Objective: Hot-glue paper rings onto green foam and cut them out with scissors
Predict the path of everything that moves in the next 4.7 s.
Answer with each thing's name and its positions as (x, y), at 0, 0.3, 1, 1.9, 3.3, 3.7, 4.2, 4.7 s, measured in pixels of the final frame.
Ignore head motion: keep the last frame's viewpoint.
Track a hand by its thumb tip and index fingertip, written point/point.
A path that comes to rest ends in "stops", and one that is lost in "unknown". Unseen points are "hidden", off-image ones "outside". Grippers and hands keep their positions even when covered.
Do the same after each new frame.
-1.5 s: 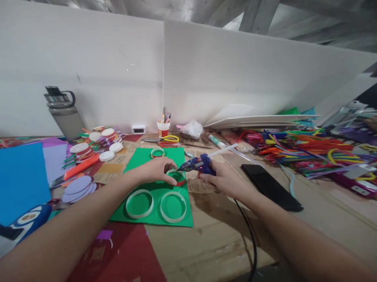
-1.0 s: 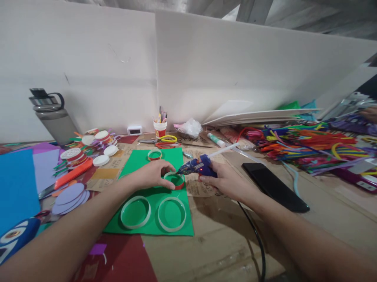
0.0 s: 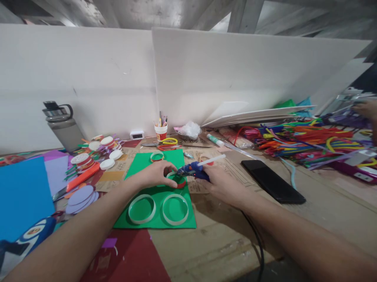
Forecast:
right hand: (197, 177)/(193, 175) (196, 179)/(193, 177) (195, 178)/(194, 177) (196, 178)/(195, 178) (200, 174)/(203, 173) (199, 175)/(202, 174) (200, 176)/(202, 176) (197, 176)/(197, 174)

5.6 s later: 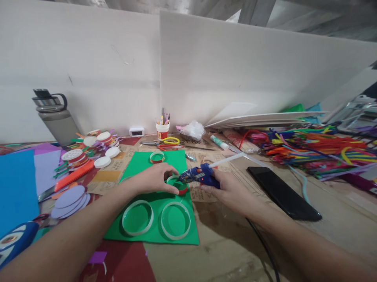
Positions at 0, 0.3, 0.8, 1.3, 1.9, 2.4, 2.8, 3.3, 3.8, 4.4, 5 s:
blue hot glue gun: (200, 174) (200, 174) (199, 175) (199, 176) (201, 175) (210, 165) (214, 159) (213, 160) (210, 163) (200, 174) (196, 176)
right hand: (200, 183)/(201, 181) (200, 183)/(200, 181) (198, 184)/(199, 181) (198, 185)/(199, 182) (202, 184)/(204, 183) (206, 176)/(208, 175) (210, 169)/(215, 168) (208, 170)/(213, 171) (205, 174)/(207, 173) (201, 183)/(203, 181) (199, 186)/(202, 188)

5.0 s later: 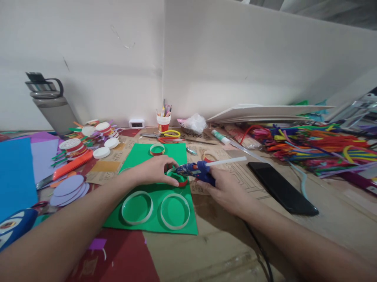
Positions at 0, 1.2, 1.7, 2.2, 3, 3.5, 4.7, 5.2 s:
right hand: (198, 179)/(202, 181) (198, 179)/(199, 180) (197, 179)/(199, 181) (200, 179)/(203, 181) (203, 179)/(201, 179) (204, 180)/(197, 177) (206, 176)/(206, 177) (205, 176)/(208, 179)

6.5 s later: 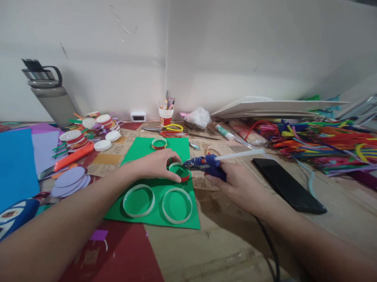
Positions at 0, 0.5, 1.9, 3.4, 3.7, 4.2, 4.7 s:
blue hot glue gun: (206, 164) (208, 162) (207, 160) (203, 141) (200, 143) (211, 151) (208, 164)
green foam sheet with paper rings: (156, 183) (156, 183) (154, 182) (154, 177) (156, 181) (161, 184) (147, 177)
red and white paper ring: (179, 172) (179, 171) (180, 174) (179, 170) (181, 171) (187, 176) (163, 185)
left hand: (182, 182)/(182, 164) (175, 152)/(172, 151) (141, 153)/(132, 151) (136, 149)/(131, 154) (134, 155)/(133, 152) (142, 154)/(142, 148) (150, 145)/(152, 138)
right hand: (209, 172)/(211, 176) (210, 171)/(214, 175) (206, 170)/(209, 169) (193, 148)/(195, 146) (192, 152)/(194, 151) (202, 155)/(203, 154) (200, 174)/(200, 171)

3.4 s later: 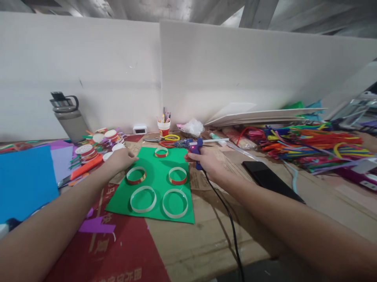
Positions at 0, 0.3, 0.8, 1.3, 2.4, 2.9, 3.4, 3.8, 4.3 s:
blue hot glue gun: (194, 148) (192, 150) (201, 156) (197, 166) (190, 145) (191, 153) (189, 157) (216, 135) (197, 155)
green foam sheet with paper rings: (156, 183) (157, 186) (161, 188) (149, 182) (157, 174) stops
red and white paper ring: (178, 175) (180, 177) (185, 180) (163, 189) (150, 184) stops
left hand: (139, 158)/(135, 163) (138, 163)/(136, 161) (145, 162)/(144, 157) (151, 154)/(153, 148) (197, 164)/(198, 167) unknown
right hand: (186, 154)/(188, 152) (185, 158)/(187, 157) (193, 160)/(195, 159) (190, 174)/(191, 173) (184, 157)/(186, 162) (184, 159)/(186, 163) (184, 167)/(185, 166) (205, 143)/(205, 143) (190, 162)/(191, 163)

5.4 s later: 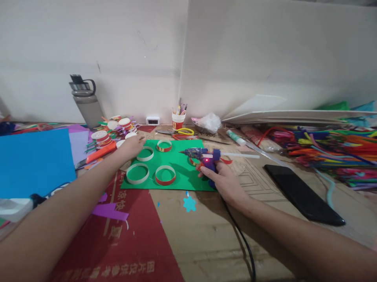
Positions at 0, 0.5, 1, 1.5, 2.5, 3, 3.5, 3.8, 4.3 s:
blue hot glue gun: (207, 158) (205, 159) (208, 158) (201, 139) (210, 148) (209, 144) (219, 156) (220, 162) (218, 151)
green foam sheet with paper rings: (170, 164) (171, 164) (162, 171) (159, 171) (161, 164) (164, 163) (164, 169) (166, 168) (163, 171)
red and white paper ring: (166, 175) (166, 175) (164, 184) (170, 180) (159, 175) (161, 175) (156, 182) (153, 177) (151, 182)
left hand: (145, 138)/(145, 140) (144, 140)/(147, 141) (144, 144)/(140, 146) (132, 154)/(128, 154) (141, 139)/(142, 140) (133, 146)/(129, 148) (135, 146)/(133, 149) (137, 144)/(135, 149) (143, 143)/(140, 147)
right hand: (200, 165)/(202, 170) (201, 167)/(201, 169) (202, 167)/(203, 170) (194, 146)/(196, 145) (204, 157)/(203, 157) (202, 151)/(201, 151) (210, 165)/(210, 166) (213, 172)/(214, 172) (210, 160)/(210, 160)

